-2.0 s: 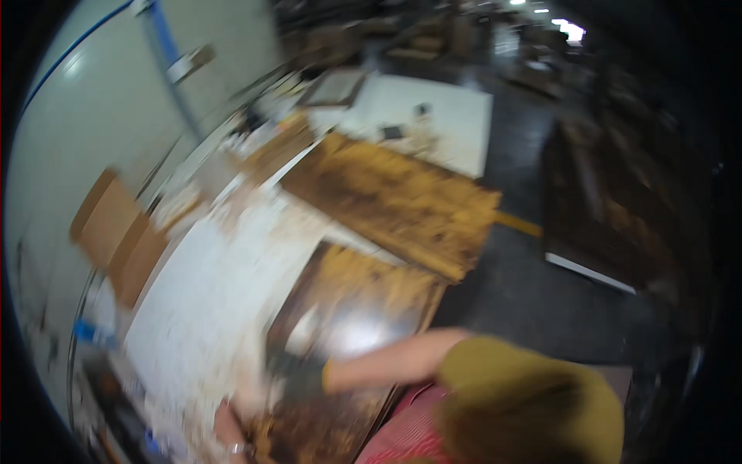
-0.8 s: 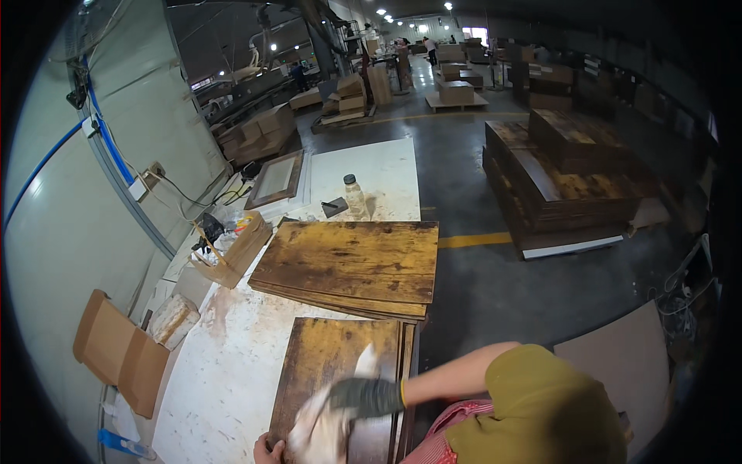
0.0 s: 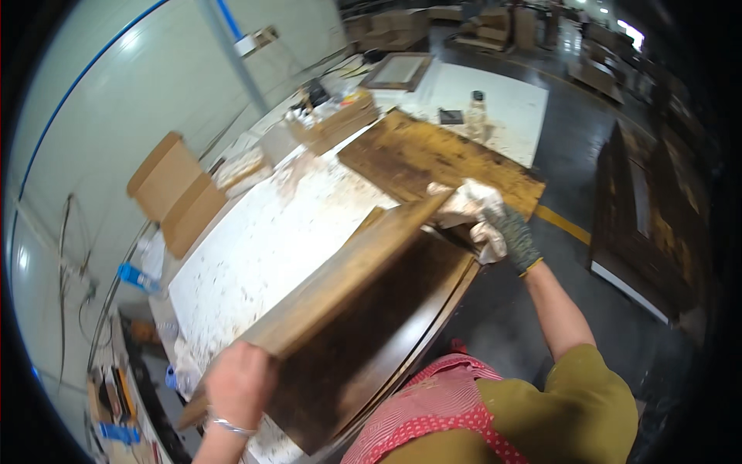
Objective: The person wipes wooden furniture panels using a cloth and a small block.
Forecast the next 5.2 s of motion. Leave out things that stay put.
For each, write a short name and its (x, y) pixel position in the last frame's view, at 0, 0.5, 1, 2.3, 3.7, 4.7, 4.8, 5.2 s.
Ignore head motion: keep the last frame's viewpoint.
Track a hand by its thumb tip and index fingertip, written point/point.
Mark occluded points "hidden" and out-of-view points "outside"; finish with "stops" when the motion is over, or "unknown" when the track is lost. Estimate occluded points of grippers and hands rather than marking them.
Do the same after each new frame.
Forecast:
stained white cloth: (475, 211) (356, 252) (350, 236) (421, 250) (585, 300) (361, 235) (333, 266) (300, 299)
rustic brown wooden panel: (330, 290) (343, 345) (326, 356) (339, 333) (488, 217) (451, 180) stops
rustic brown wooden panel: (371, 336) (371, 336) (371, 336) (371, 336) (371, 336) (353, 325) (351, 329) (355, 325)
left hand: (269, 366)/(259, 362) (375, 408)/(370, 389) (370, 405)/(369, 386) (247, 416)/(251, 417) (468, 209)/(452, 186) (262, 362)/(248, 356) (260, 368)/(247, 363) (233, 369)/(237, 358)
right hand: (482, 218)/(480, 206) (381, 261)/(378, 246) (342, 261)/(340, 252) (421, 270)/(415, 256) (593, 276)/(584, 280) (346, 278)/(340, 260) (327, 302)/(316, 282) (278, 345)/(277, 337)

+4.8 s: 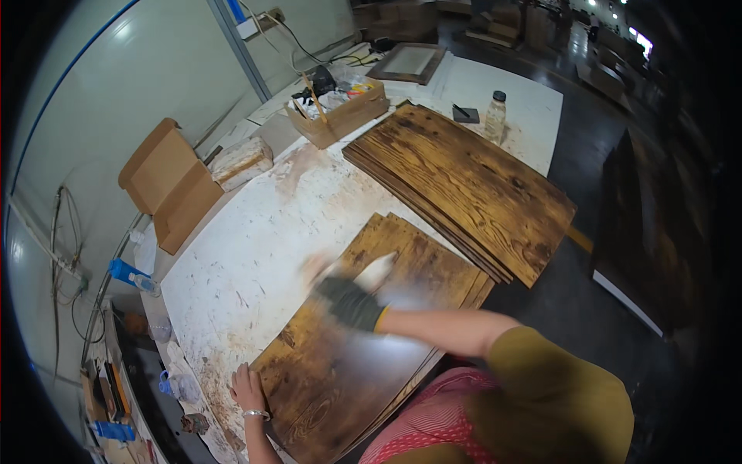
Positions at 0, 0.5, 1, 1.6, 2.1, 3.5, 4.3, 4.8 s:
stained white cloth: (336, 274) (299, 306) (395, 243) (414, 282) (439, 299) (360, 258) (305, 415) (360, 395)
rustic brown wooden panel: (354, 342) (362, 333) (367, 304) (351, 299) (343, 329) (333, 361) (343, 357) (335, 369)
left hand: (256, 375)/(243, 368) (228, 374)/(233, 362) (283, 332)/(275, 326) (274, 310)/(272, 318) (268, 317)/(265, 323) (386, 421)/(380, 397) (392, 421)/(387, 398) (302, 339)/(287, 325)
right hand: (328, 312)/(317, 290) (276, 354)/(274, 346) (364, 261)/(371, 251) (425, 307)/(422, 291) (453, 314)/(450, 299) (353, 284)/(346, 264) (339, 396)/(316, 391) (402, 396)/(387, 384)

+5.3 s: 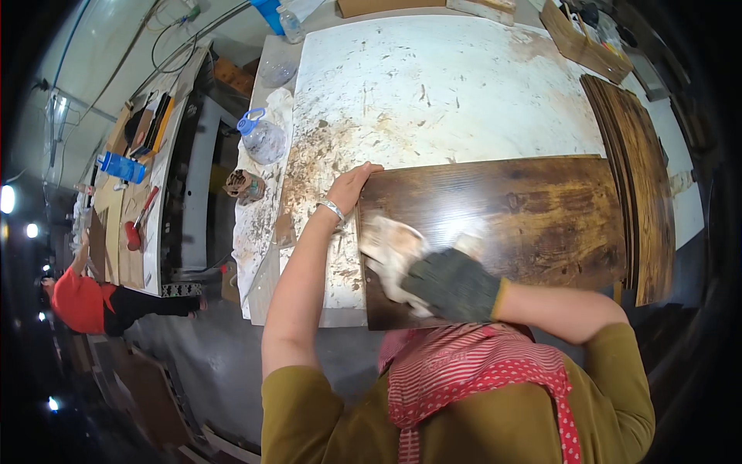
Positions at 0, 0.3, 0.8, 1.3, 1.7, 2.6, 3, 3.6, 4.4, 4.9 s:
stained white cloth: (397, 255) (353, 215) (503, 266) (620, 281) (617, 267) (579, 410) (606, 345) (616, 326) (507, 150) (570, 212)
rustic brown wooden panel: (493, 238) (488, 233) (495, 238) (484, 210) (510, 204) (632, 263) (641, 213) (647, 193) stops
rustic brown wooden panel: hidden hidden hidden (623, 210) (623, 210) (623, 210) (623, 210) (623, 210) (515, 234) (528, 236)
left hand: (366, 166)/(376, 171) (362, 156)/(375, 172) (429, 174)/(420, 160) (424, 135)/(403, 144) (388, 122)/(366, 131) (664, 219)/(661, 201) (639, 254)/(647, 228) (614, 199)/(618, 174) (378, 167)/(384, 156) (431, 181)/(426, 153)
right hand: (424, 293)/(420, 278) (373, 241)/(372, 224) (531, 305)/(524, 280) (625, 285)/(627, 282) (618, 250)/(618, 238) (600, 388)/(594, 383) (624, 329)/(619, 323) (631, 322)/(625, 315) (499, 174)/(497, 157) (567, 252)/(579, 234)

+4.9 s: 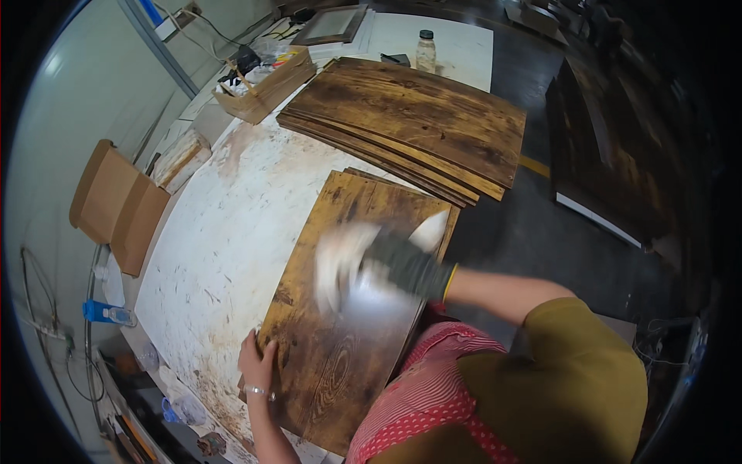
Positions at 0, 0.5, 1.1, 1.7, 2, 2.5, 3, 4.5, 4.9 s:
stained white cloth: (350, 261) (358, 292) (434, 155) (300, 387) (277, 319) (345, 214) (382, 269) (438, 210) (410, 337)
rustic brown wooden panel: (348, 313) (321, 297) (352, 314) (316, 332) (297, 365) (313, 344) (334, 301) (333, 265) (321, 319)
left hand: (274, 345)/(254, 331) (253, 305)/(241, 302) (371, 386)/(364, 368) (383, 376)/(369, 357) (391, 365)/(379, 343) (384, 374)/(371, 355) (354, 354)/(354, 342) (420, 309)/(424, 297) (331, 322)/(316, 304)
right hand: (385, 282)/(376, 261) (396, 303)/(383, 293) (446, 169)/(433, 147) (322, 357)/(305, 354) (288, 323)/(270, 316) (358, 226)/(354, 214) (408, 295)/(395, 278) (468, 191)/(452, 178) (433, 311)/(420, 308)

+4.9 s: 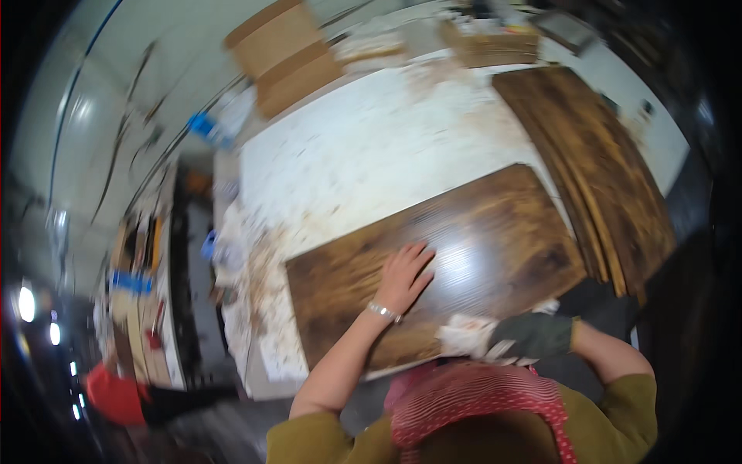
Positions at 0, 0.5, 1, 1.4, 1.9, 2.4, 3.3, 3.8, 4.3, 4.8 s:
stained white cloth: (475, 336) (438, 237) (502, 246) (545, 214) (546, 227) (646, 362) (643, 265) (568, 273) (345, 297) (400, 263)
rustic brown wooden panel: (435, 267) (413, 280) (404, 284) (413, 278) (406, 249) (615, 245) (615, 169) (599, 151) stops
left hand: (426, 273)/(427, 249) (303, 320)/(300, 311) (291, 308)/(303, 310) (277, 266)/(289, 276) (215, 253)/(225, 243) (548, 99)/(540, 95) (580, 178)/(585, 149) (490, 192)/(488, 161) (283, 274)/(284, 261) (282, 276)/(284, 261)
right hand: (511, 331)/(502, 320) (430, 230)/(421, 226) (525, 215)/(524, 209) (549, 203)/(559, 191) (565, 238)/(554, 222) (652, 365)/(653, 354) (646, 278)/(648, 266) (584, 266)/(580, 245) (336, 323)/(316, 306) (416, 278)/(409, 259)

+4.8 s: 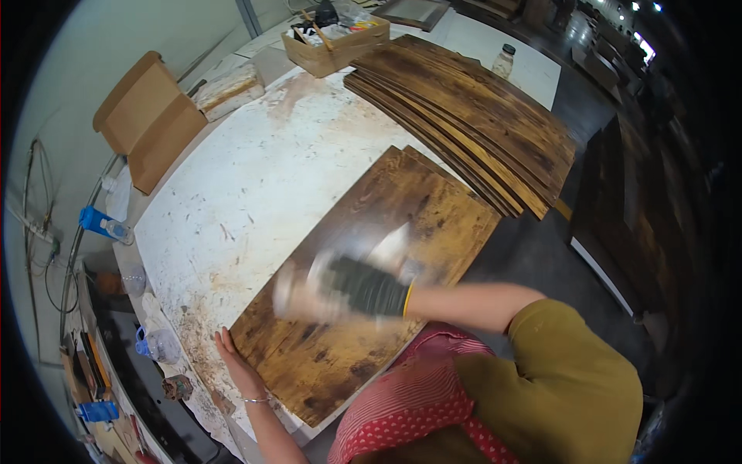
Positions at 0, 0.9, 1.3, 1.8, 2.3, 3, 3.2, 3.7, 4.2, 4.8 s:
stained white cloth: (322, 288) (363, 231) (436, 151) (470, 144) (504, 205) (374, 205) (321, 351) (509, 236) (540, 250) (592, 271)
rustic brown wooden panel: (359, 284) (337, 296) (339, 273) (320, 267) (371, 295) (351, 314) (355, 307) (353, 299) (345, 263) (480, 184)
left hand: (221, 347)/(216, 332) (231, 352)/(236, 369) (195, 350)/(202, 351) (176, 416)/(173, 398) (297, 430)/(291, 418) (298, 429)/(299, 419) (292, 433)/(296, 424) (265, 395)/(259, 391) (208, 346)/(210, 346) (419, 105)/(400, 91)
right hand: (344, 295)/(328, 281) (387, 243)/(388, 230) (441, 146)/(436, 141) (507, 147)/(488, 123) (515, 177)/(508, 157) (349, 229)/(339, 212) (359, 308)/(339, 297) (501, 244)/(505, 244) (532, 250)/(530, 248) (597, 245)/(588, 237)

